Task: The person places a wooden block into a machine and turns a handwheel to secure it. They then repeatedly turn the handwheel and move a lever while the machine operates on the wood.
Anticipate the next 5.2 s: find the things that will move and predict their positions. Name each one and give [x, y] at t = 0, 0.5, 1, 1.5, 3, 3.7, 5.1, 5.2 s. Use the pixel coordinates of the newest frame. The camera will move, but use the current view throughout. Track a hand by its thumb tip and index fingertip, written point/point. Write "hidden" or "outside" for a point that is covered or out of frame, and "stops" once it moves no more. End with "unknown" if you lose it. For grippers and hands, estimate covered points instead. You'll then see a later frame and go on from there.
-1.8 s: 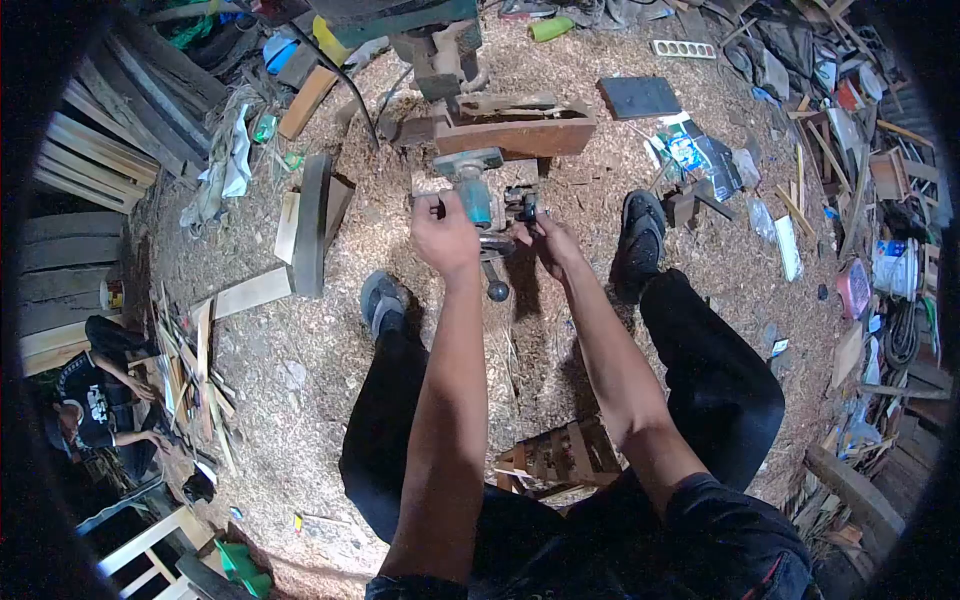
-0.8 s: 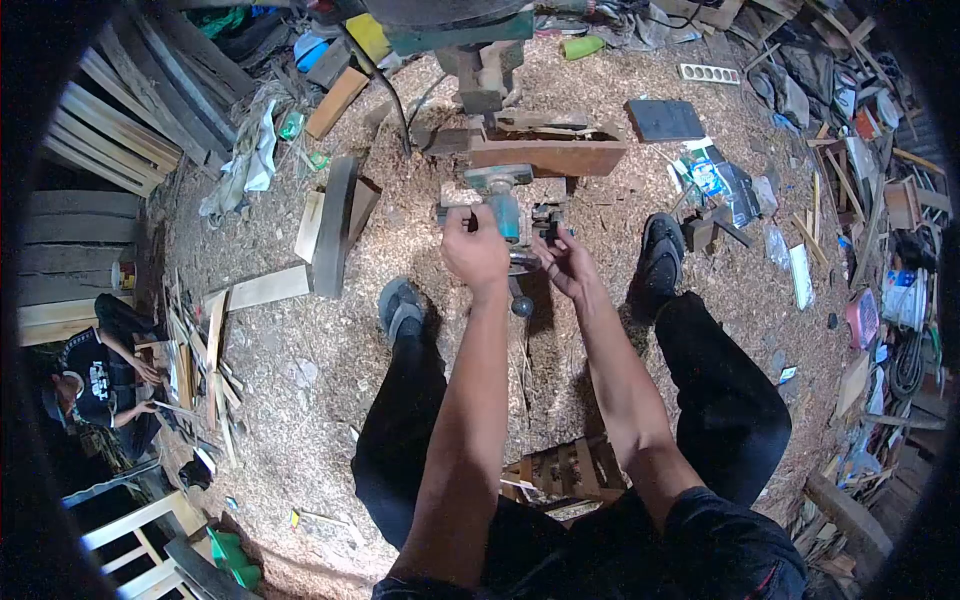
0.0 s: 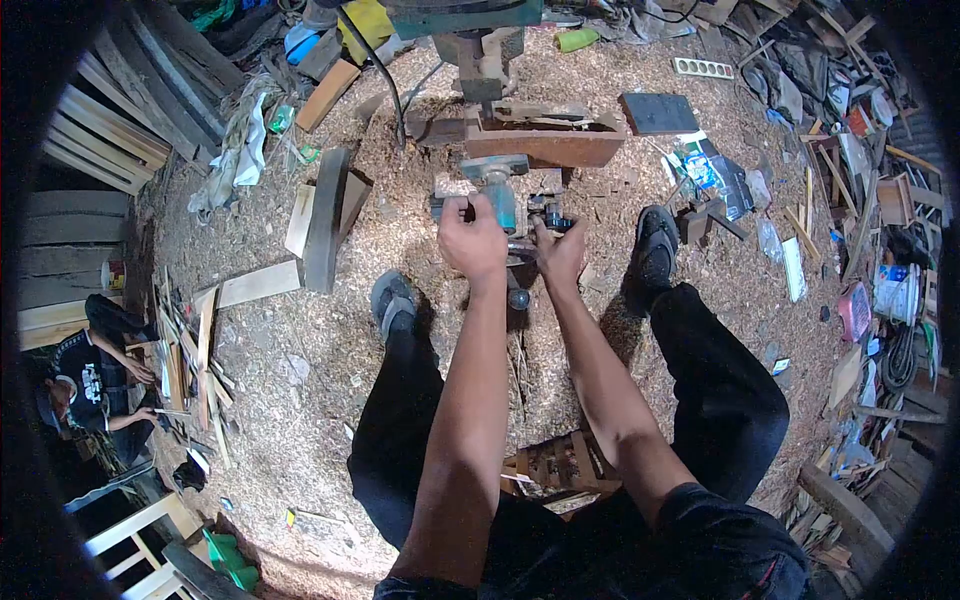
metal handwheel: [518, 252] [518, 252] [518, 252] [518, 252] [518, 252] [486, 251] [494, 252] [495, 249]
lever with black ball knob: [516, 291] [516, 291] [516, 291] [516, 291] [510, 294] [468, 290] hidden hidden
left hand: [476, 195]/[472, 206] [478, 195]/[474, 206] [475, 196]/[473, 207] [477, 195]/[473, 205] [533, 299]/[443, 250] [464, 289]/[434, 240] [493, 257]/[447, 252] [482, 256]/[455, 248]
right hand: [541, 218]/[564, 216] [546, 220]/[556, 226] [541, 223]/[557, 224] [539, 220]/[562, 225] [570, 184]/[520, 194] [504, 256]/[508, 240] [536, 230]/[564, 216] [535, 235]/[564, 217]

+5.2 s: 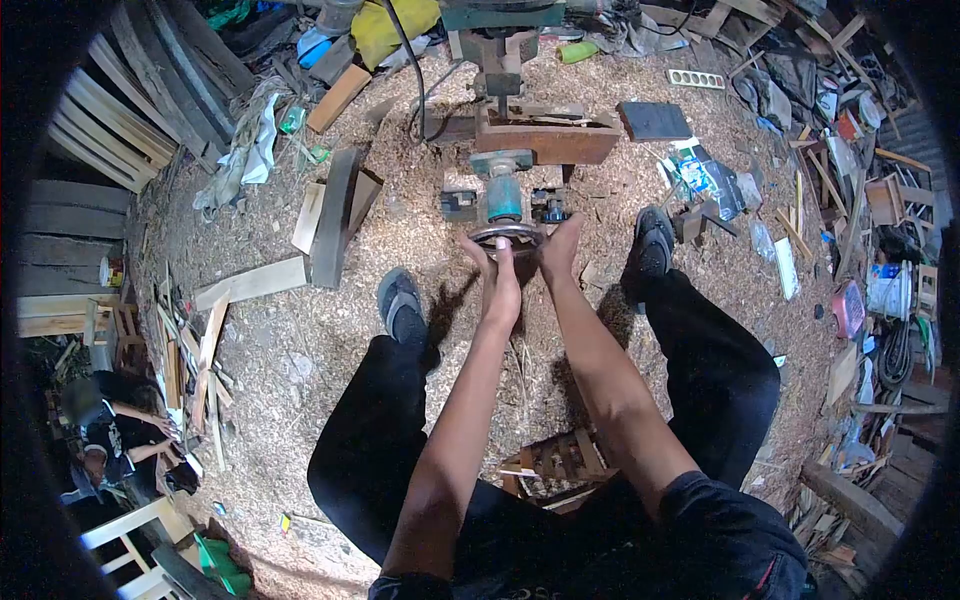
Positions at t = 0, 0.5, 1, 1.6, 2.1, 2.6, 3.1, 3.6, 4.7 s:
left hand: [496, 239]/[467, 237] [442, 193]/[443, 182] [461, 195]/[464, 191] [464, 201]/[469, 191] [466, 202]/[472, 192] [466, 201]/[474, 192] [468, 203]/[474, 193] [467, 203]/[474, 192] [500, 262]/[461, 232]
right hand: [541, 229]/[568, 213] [552, 184]/[545, 185] [580, 209]/[568, 217] [550, 219]/[569, 215] [555, 210]/[551, 222] [546, 214]/[551, 219] [550, 212]/[555, 226] [541, 213]/[562, 220] [578, 227]/[552, 235]

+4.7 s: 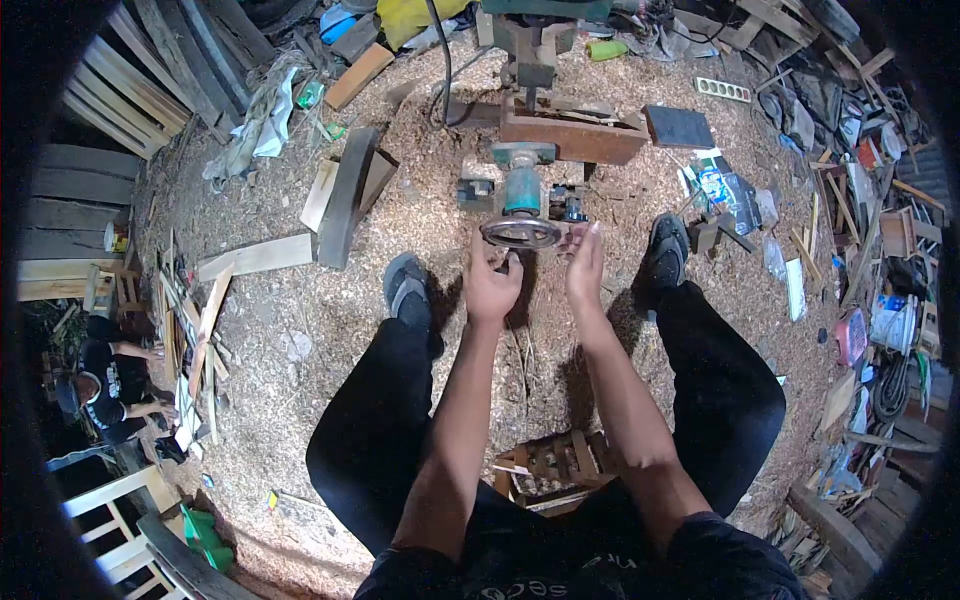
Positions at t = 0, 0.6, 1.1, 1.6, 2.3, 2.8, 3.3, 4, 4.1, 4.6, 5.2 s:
lever with black ball knob: [506, 261] [503, 263] [507, 256] [511, 273] [568, 272] [547, 263] [524, 269] [516, 260] [519, 259] [500, 263] [520, 262]
reddish-brown wooden block: [574, 139] [574, 139] [574, 139] [574, 139] [595, 143] [590, 141] [577, 142] stops
left hand: [514, 257]/[476, 223] [519, 259]/[488, 222] [508, 246]/[475, 225] [417, 228]/[480, 215] [483, 225]/[505, 222] [469, 238]/[486, 237] [410, 265]/[449, 248] [397, 255]/[450, 240] [395, 255]/[447, 241] [412, 245]/[462, 229] [469, 233]/[484, 228]
right hand: [596, 229]/[569, 234] [576, 211]/[564, 210] [554, 202]/[539, 222] [495, 270]/[564, 228] [615, 264]/[623, 235] [554, 270]/[570, 286] [513, 273]/[535, 278] [510, 256]/[513, 274] [513, 248]/[520, 276] [485, 251]/[489, 271] [511, 260]/[515, 278]

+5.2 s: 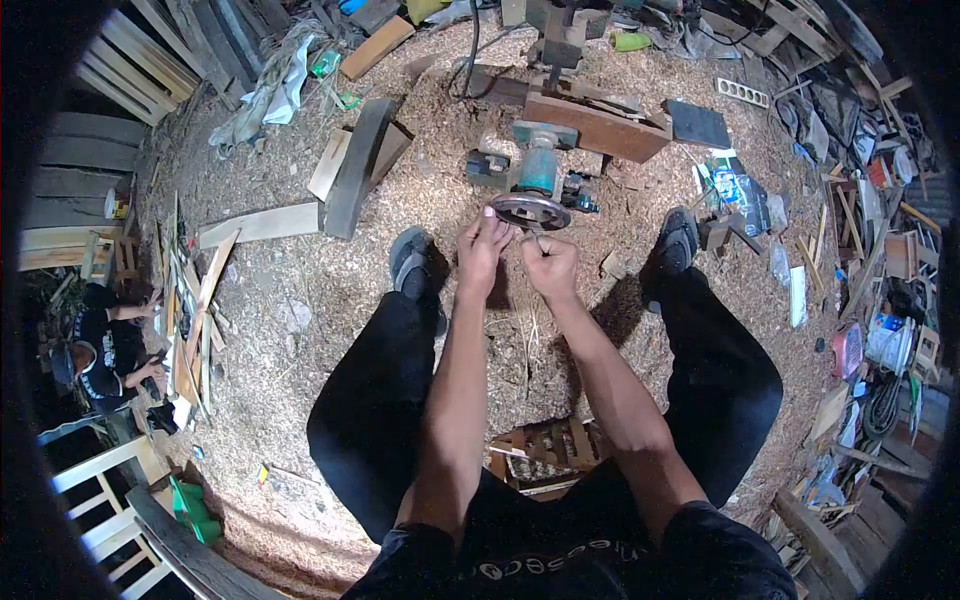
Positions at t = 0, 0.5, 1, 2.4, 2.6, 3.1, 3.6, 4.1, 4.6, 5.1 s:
metal handwheel: [530, 211] [530, 211] [560, 218] [556, 219] [554, 218] [550, 219] [537, 214] [542, 218] stops
lever with black ball knob: [537, 242] [560, 247] [559, 248] [539, 241] [533, 245] [550, 260] [524, 248] [530, 245] [529, 248] [522, 253]
left hand: [486, 209]/[501, 205] [505, 220]/[519, 216] [537, 179]/[537, 191] [533, 179]/[533, 203] [535, 178]/[538, 200] [566, 269]/[507, 215] [547, 254]/[491, 203] [533, 263]/[517, 245] [526, 267]/[519, 260] [535, 241]/[523, 243]
right hand: [528, 239]/[530, 258] [551, 244]/[559, 267] [565, 242]/[568, 247] [537, 249]/[539, 256] [534, 239]/[535, 251] [609, 214]/[593, 227] [553, 206]/[568, 190] [556, 207]/[564, 195] [556, 208]/[562, 204] [573, 217]/[572, 206]

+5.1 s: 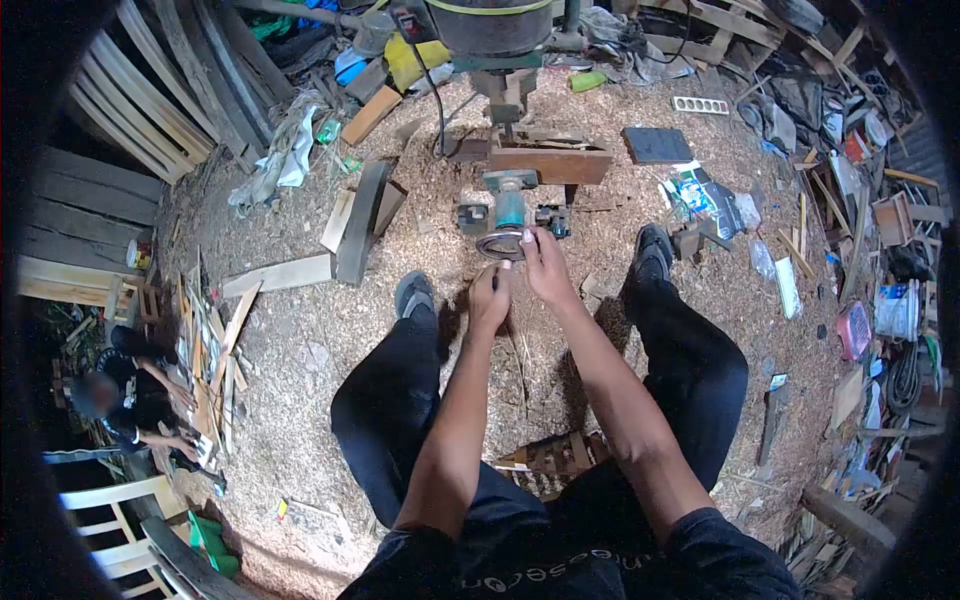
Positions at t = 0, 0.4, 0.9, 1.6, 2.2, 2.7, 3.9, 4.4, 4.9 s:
lever with black ball knob: [497, 276] hidden hidden hidden hidden hidden [469, 272] [474, 278] [523, 274]
left hand: [504, 263]/[497, 268] [488, 237]/[472, 242] [489, 237]/[478, 240] [491, 239]/[475, 239] [489, 238]/[481, 239] [494, 241]/[478, 241] [456, 276]/[457, 253] [425, 263]/[448, 247] [538, 259]/[516, 247]
right hand: [528, 237]/[529, 230] [563, 236]/[565, 239] [554, 228]/[556, 245] [564, 223]/[551, 240] [576, 240]/[564, 253] [570, 241]/[571, 252] [527, 226]/[530, 216] [498, 231]/[500, 224] [522, 234]/[521, 225]

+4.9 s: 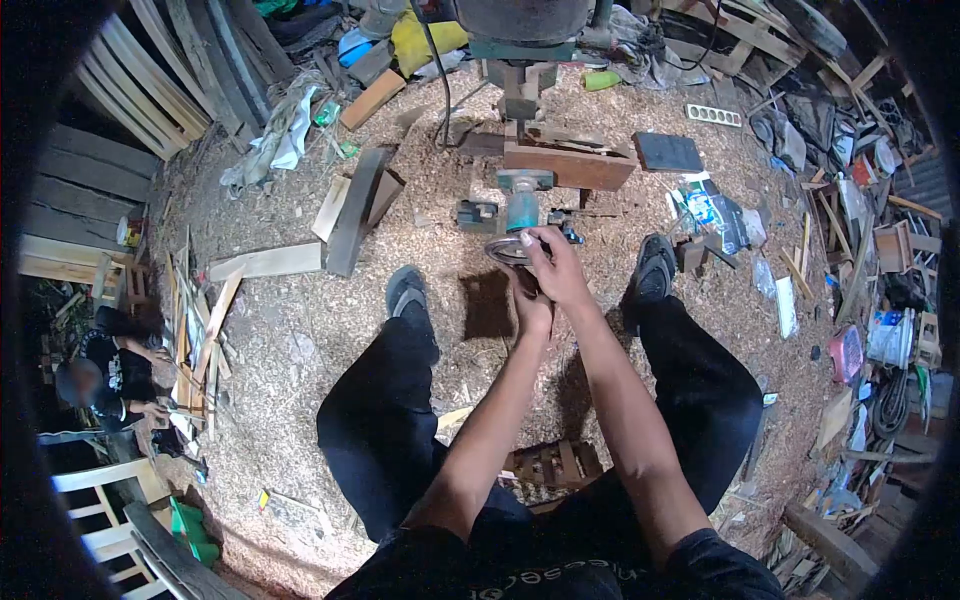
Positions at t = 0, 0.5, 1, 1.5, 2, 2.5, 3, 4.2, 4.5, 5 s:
lever with black ball knob: [525, 280] [505, 286] [498, 278] [502, 278] [501, 283] [495, 284] [497, 283] [521, 283] [527, 278] [536, 279]
left hand: [542, 266]/[519, 251] [509, 276]/[490, 242] [499, 265]/[495, 241] [492, 261]/[474, 239] [489, 272]/[466, 245] [438, 258]/[471, 244] [438, 255]/[472, 243] [450, 254]/[475, 244] stops
right hand: [529, 241]/[528, 231] [519, 241]/[518, 234] [516, 239]/[514, 232] [528, 245]/[524, 230] [529, 246]/[526, 231] [484, 294]/[536, 226] [485, 303]/[543, 230] [513, 288]/[544, 238] [531, 281]/[545, 232] [544, 286]/[553, 243]

